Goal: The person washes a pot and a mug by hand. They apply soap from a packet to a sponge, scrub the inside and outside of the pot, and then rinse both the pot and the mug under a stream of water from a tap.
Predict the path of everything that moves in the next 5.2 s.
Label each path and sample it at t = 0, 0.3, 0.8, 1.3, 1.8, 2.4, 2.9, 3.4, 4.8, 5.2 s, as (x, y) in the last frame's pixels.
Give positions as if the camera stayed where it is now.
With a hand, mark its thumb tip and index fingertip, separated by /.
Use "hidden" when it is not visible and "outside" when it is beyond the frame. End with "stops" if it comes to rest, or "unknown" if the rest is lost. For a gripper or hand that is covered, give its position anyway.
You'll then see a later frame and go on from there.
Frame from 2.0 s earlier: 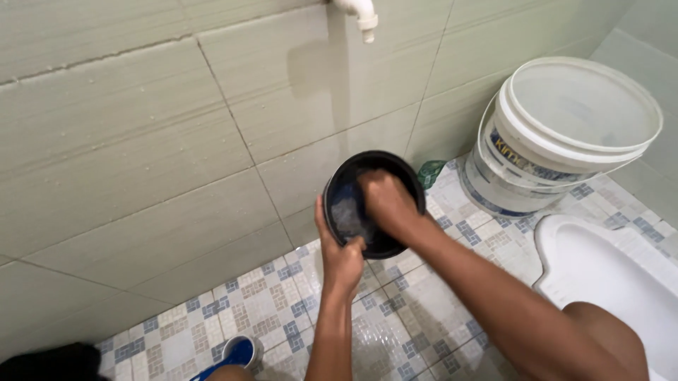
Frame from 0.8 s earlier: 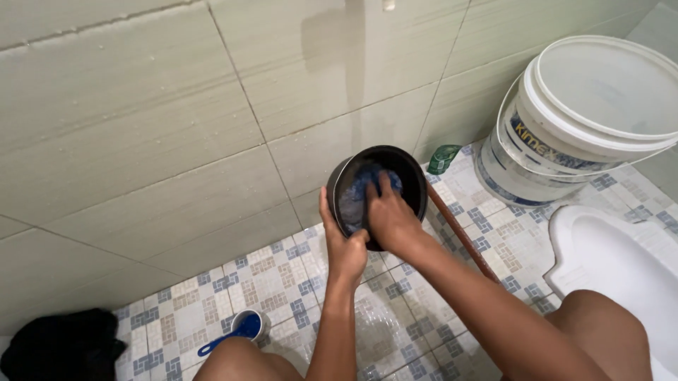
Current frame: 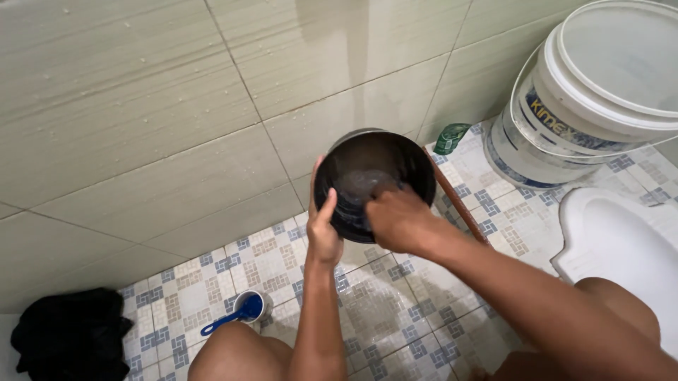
black metal pot: (374, 185) (369, 182) (382, 185) (392, 163) (395, 172) (388, 173) (390, 164) (388, 145) (401, 193) (391, 186)
blue sponge: (367, 219) (343, 219) (378, 221) (386, 215) (395, 210) (391, 202) (386, 191) (394, 198) (383, 153) (381, 174)
left hand: (331, 191)/(324, 162) (320, 185)/(316, 161) (355, 177)/(334, 149) (385, 187)/(340, 159) (386, 190)/(346, 149) (380, 182)/(334, 156) (374, 170)/(338, 129) (355, 142)/(325, 115) (356, 182)/(371, 178) (339, 183)/(350, 170)
right hand: (381, 227)/(371, 213) (357, 235)/(347, 217) (394, 228)/(378, 206) (379, 225)/(375, 212) (405, 205)/(393, 188) (401, 203)/(389, 192) (400, 199)/(391, 189) (393, 204)/(407, 195) (395, 160)/(388, 147) (371, 183)/(384, 161)

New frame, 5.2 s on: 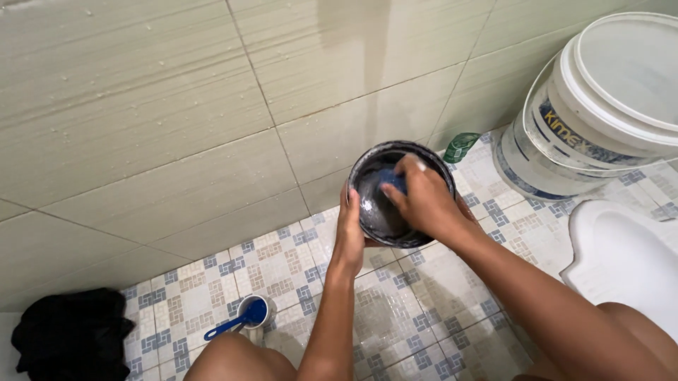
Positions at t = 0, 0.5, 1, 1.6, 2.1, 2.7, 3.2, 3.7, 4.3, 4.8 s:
black metal pot: (402, 194) (402, 191) (402, 193) (408, 200) (412, 201) (410, 200) (409, 200) (403, 202) (407, 207) (407, 209)
blue sponge: (392, 181) (381, 203) (381, 214) (390, 195) (385, 187) (383, 188) (401, 177) (386, 179) (380, 183) (374, 194)
left hand: (349, 189)/(359, 175) (361, 190)/(351, 166) (358, 186)/(355, 168) (362, 192)/(358, 169) (369, 191)/(363, 169) (369, 190)/(362, 168) (369, 193)/(359, 167) (356, 193)/(359, 170) (361, 194)/(361, 172) (355, 194)/(363, 173)
right hand: (381, 190)/(395, 169) (401, 206)/(401, 206) (394, 211)/(394, 206) (402, 195)/(403, 195) (402, 185)/(396, 174) (375, 213)/(376, 190) (397, 187)/(395, 172) (394, 187)/(388, 181) (396, 199)/(386, 185) (388, 211)/(374, 198)

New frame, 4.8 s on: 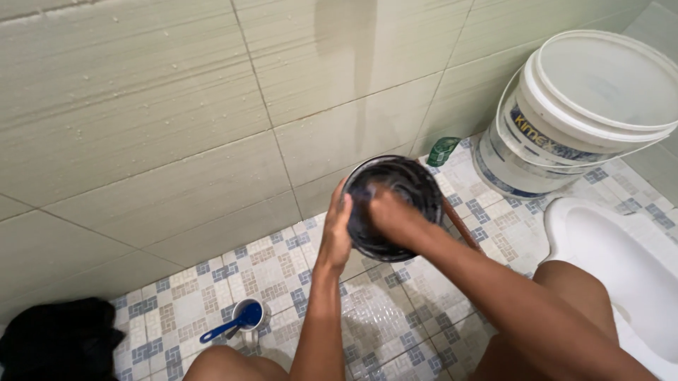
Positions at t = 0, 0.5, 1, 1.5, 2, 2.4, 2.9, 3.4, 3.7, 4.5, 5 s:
black metal pot: (392, 207) (385, 206) (388, 203) (391, 209) (394, 205) (391, 198) (385, 199) (388, 197) (384, 196) (388, 197) (390, 199)
blue sponge: (361, 197) (355, 217) (360, 204) (376, 225) (366, 230) (371, 187) (371, 196) (378, 185) (369, 213) (372, 207) (375, 209)
left hand: (343, 193)/(350, 175) (340, 193)/(346, 176) (342, 191)/(344, 170) (352, 194)/(351, 170) (359, 198)/(351, 169) (357, 196)/(345, 173) (358, 199)/(340, 176) (357, 198)/(340, 174) (365, 198)/(341, 173) (369, 200)/(343, 176) (373, 202)/(346, 177)
right hand: (375, 212)/(362, 200) (368, 223)/(359, 219) (379, 215)/(369, 206) (399, 235)/(397, 233) (374, 235)/(367, 232) (384, 204)/(378, 191) (379, 211)/(378, 205) (384, 197)/(380, 189) (375, 213)/(371, 204) (377, 215)/(376, 206) (376, 217)/(375, 208)

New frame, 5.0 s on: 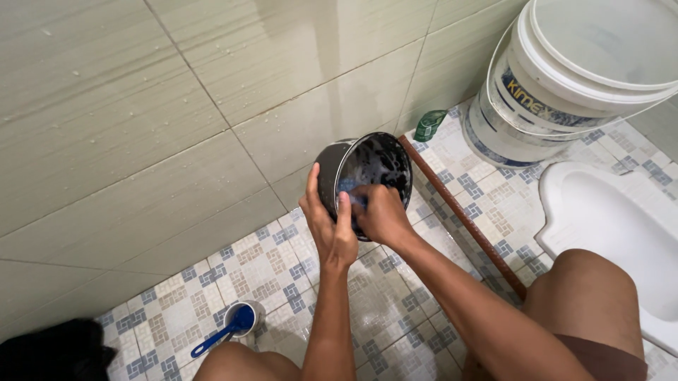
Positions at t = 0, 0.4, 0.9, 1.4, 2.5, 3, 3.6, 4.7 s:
blue sponge: (352, 195) (354, 185) (341, 190) (338, 193) (351, 200) (358, 178) (353, 177) (344, 185)
left hand: (343, 192)/(312, 166) (343, 193)/(312, 167) (327, 191)/(300, 166) (324, 191)/(298, 165) (333, 186)/(305, 164) (342, 184)/(314, 161) (339, 190)/(316, 169) (333, 192)/(321, 173)
right hand: (353, 204)/(351, 194) (358, 196)/(355, 183) (350, 199)/(347, 187) (342, 204)/(339, 194) (346, 204)/(344, 192) (357, 187)/(354, 177) (366, 180)/(368, 182) (341, 194)/(339, 187)

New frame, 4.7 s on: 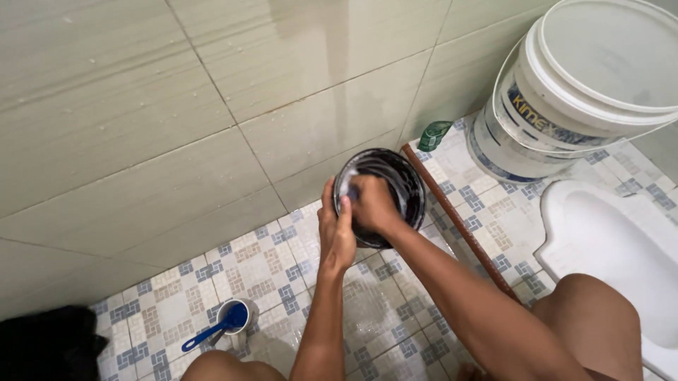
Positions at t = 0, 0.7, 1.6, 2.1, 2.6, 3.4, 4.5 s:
black metal pot: (378, 198) (378, 202) (366, 187) (367, 191) (367, 196) (384, 203) (359, 181)
blue sponge: (352, 190) (350, 200) (343, 170) (354, 217) (362, 181) (372, 220) (357, 184)
left hand: (343, 195)/(330, 177) (340, 196)/(330, 177) (318, 190)/(314, 169) (333, 195)/(313, 169) (348, 199)/(320, 173) (366, 213)/(337, 177) (354, 207)/(310, 160)
right hand: (349, 199)/(347, 192) (351, 213)/(350, 206) (359, 193)/(353, 184) (361, 219)/(362, 216) (364, 191)/(367, 176) (383, 230)/(386, 224) (360, 196)/(363, 191)

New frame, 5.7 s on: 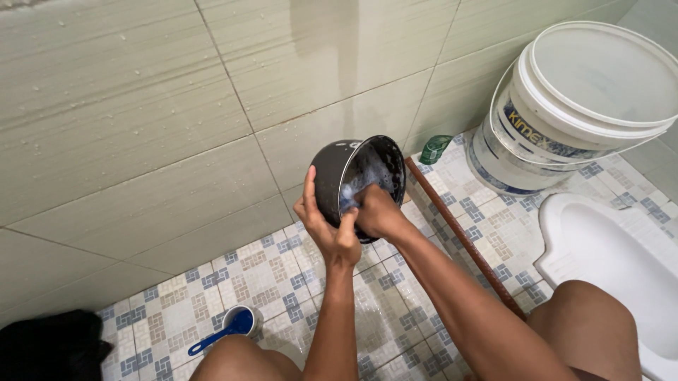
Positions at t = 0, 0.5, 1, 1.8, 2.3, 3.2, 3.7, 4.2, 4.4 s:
black metal pot: (358, 187) (366, 190) (377, 200) (394, 200) (389, 198) (381, 201) (375, 202) (375, 204) (379, 199)
blue sponge: (351, 196) (359, 176) (354, 217) (367, 182) (365, 178) (360, 189) (357, 216) (363, 218) (369, 187)
left hand: (352, 211)/(311, 168) (349, 211)/(314, 173) (346, 202)/(332, 178) (354, 196)/(350, 178) (348, 194)/(348, 175) (346, 194)/(339, 177) (348, 195)/(336, 176) (354, 199)/(334, 177) (355, 200)/(337, 174)
right hand: (352, 210)/(353, 209) (373, 183)/(373, 171) (367, 228)/(359, 220) (381, 190)/(379, 186) (383, 187)/(379, 188) (371, 197)/(363, 189) (368, 223)/(363, 212) (368, 224)/(368, 210) (382, 197)/(379, 188)

